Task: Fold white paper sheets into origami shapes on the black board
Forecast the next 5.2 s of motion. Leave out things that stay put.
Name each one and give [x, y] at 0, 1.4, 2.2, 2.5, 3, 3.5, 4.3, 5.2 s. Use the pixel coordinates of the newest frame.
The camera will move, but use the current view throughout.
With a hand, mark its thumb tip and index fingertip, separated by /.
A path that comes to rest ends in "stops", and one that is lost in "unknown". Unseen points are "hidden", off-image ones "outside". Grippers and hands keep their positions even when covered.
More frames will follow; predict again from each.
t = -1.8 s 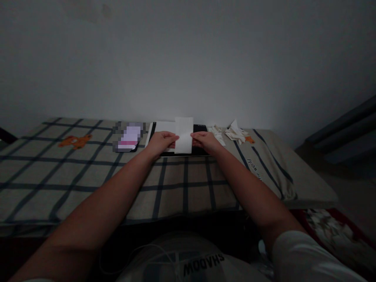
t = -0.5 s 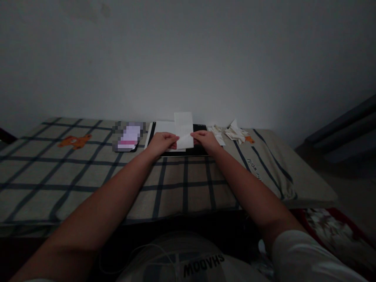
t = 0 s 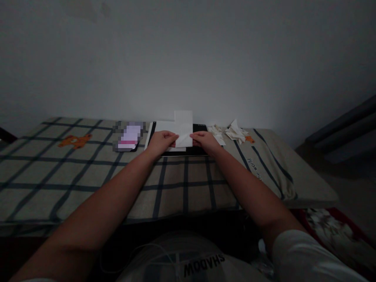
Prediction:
small white paper sheet: [183, 129] [177, 126] [183, 138] [184, 141] [186, 143] [185, 145] [186, 147] [183, 138]

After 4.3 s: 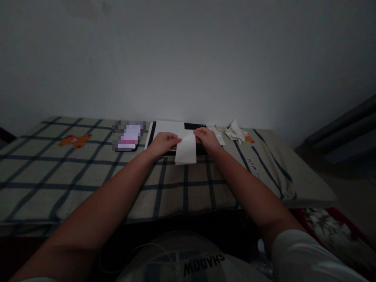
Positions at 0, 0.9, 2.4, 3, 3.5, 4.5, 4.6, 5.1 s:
small white paper sheet: [186, 147] [184, 138] [185, 141] [183, 142] [182, 142] [183, 141] stops
left hand: [183, 140]/[179, 141] [177, 132]/[175, 132] [182, 139]/[181, 138] [181, 135]/[178, 136] [181, 136]/[175, 138] [177, 132]/[176, 137] [179, 134]/[178, 137] [181, 138]/[178, 140]
right hand: [191, 131]/[194, 133] [188, 137]/[190, 137] [191, 133]/[188, 130] [187, 138]/[188, 137] [188, 137]/[188, 137] [189, 137]/[190, 137] stops

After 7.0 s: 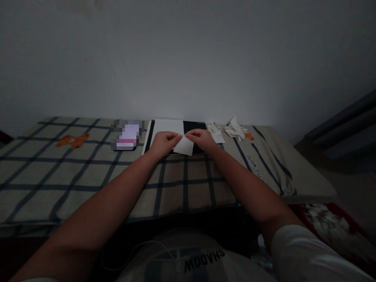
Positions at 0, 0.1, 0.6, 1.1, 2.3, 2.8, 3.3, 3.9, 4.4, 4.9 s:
small white paper sheet: [184, 145] [184, 146] [182, 144] [183, 144] [185, 138] [186, 142] [181, 138] [176, 132] [181, 133] [183, 134]
left hand: [183, 137]/[181, 141] [184, 138]/[181, 142] [181, 135]/[178, 140] [182, 136]/[178, 139] [181, 142]/[181, 129] [181, 146]/[182, 141] [175, 136]/[176, 136] [168, 129]/[170, 131] [175, 131]/[173, 131] [178, 136]/[174, 134]
right hand: [186, 136]/[185, 137] [185, 137]/[185, 139] [188, 136]/[188, 138] [188, 137]/[189, 138] [193, 133]/[194, 134] [195, 135]/[196, 139] [193, 134]/[193, 136] [187, 141]/[185, 138] [191, 134]/[189, 135] [192, 133]/[192, 135]

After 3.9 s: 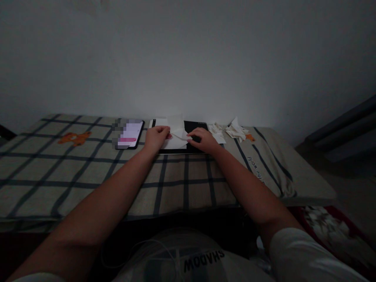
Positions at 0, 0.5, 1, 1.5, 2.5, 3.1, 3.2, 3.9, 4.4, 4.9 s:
small white paper sheet: [177, 132] [182, 133] [184, 133] [183, 133] [183, 126] [180, 132] [180, 132] [182, 136] stops
left hand: [170, 128]/[171, 130] [176, 131]/[174, 130] [179, 135]/[176, 133] [172, 133]/[171, 132] [169, 127]/[167, 122] [172, 134]/[169, 115] [174, 135]/[177, 123] [179, 150]/[179, 134] [178, 151]/[180, 141] [175, 138]/[178, 135]
right hand: [188, 141]/[186, 138] [192, 134]/[190, 135] [194, 133]/[193, 135] [196, 131]/[197, 133] [198, 133]/[199, 138] [198, 139]/[194, 127] [198, 140]/[190, 132] [191, 145]/[190, 141] [190, 151]/[190, 145] [192, 142]/[189, 144]

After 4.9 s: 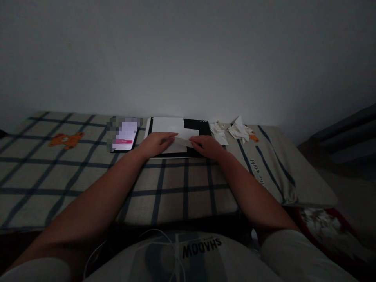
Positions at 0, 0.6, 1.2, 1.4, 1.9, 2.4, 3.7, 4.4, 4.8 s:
small white paper sheet: [183, 138] [182, 137] [183, 143] [182, 142] [181, 143] [183, 147] [182, 147] stops
left hand: [174, 140]/[177, 135] [175, 136]/[177, 125] [182, 145]/[180, 140] [181, 146]/[178, 139] [179, 145]/[179, 136] [180, 147]/[183, 139] [181, 149]/[184, 142] [176, 142]/[179, 138] [176, 144]/[176, 138]
right hand: [192, 144]/[189, 145] [191, 136]/[188, 133] [190, 142]/[189, 140] [188, 145]/[187, 143] [188, 147]/[186, 147] [190, 145]/[186, 141] [188, 146]/[185, 147] stops

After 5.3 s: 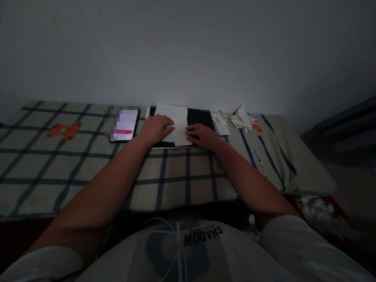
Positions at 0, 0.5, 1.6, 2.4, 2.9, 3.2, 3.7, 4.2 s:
left hand: [175, 128]/[174, 125] [177, 138]/[176, 125] [175, 126]/[174, 128] [178, 146]/[175, 126] [175, 133]/[175, 126] [177, 134]/[177, 130] stops
right hand: [188, 138]/[184, 135] [188, 138]/[183, 135] [188, 138]/[184, 135] [188, 139]/[184, 135] [186, 142]/[183, 142] [185, 145]/[179, 145] [184, 144]/[182, 143] [186, 144]/[182, 144]

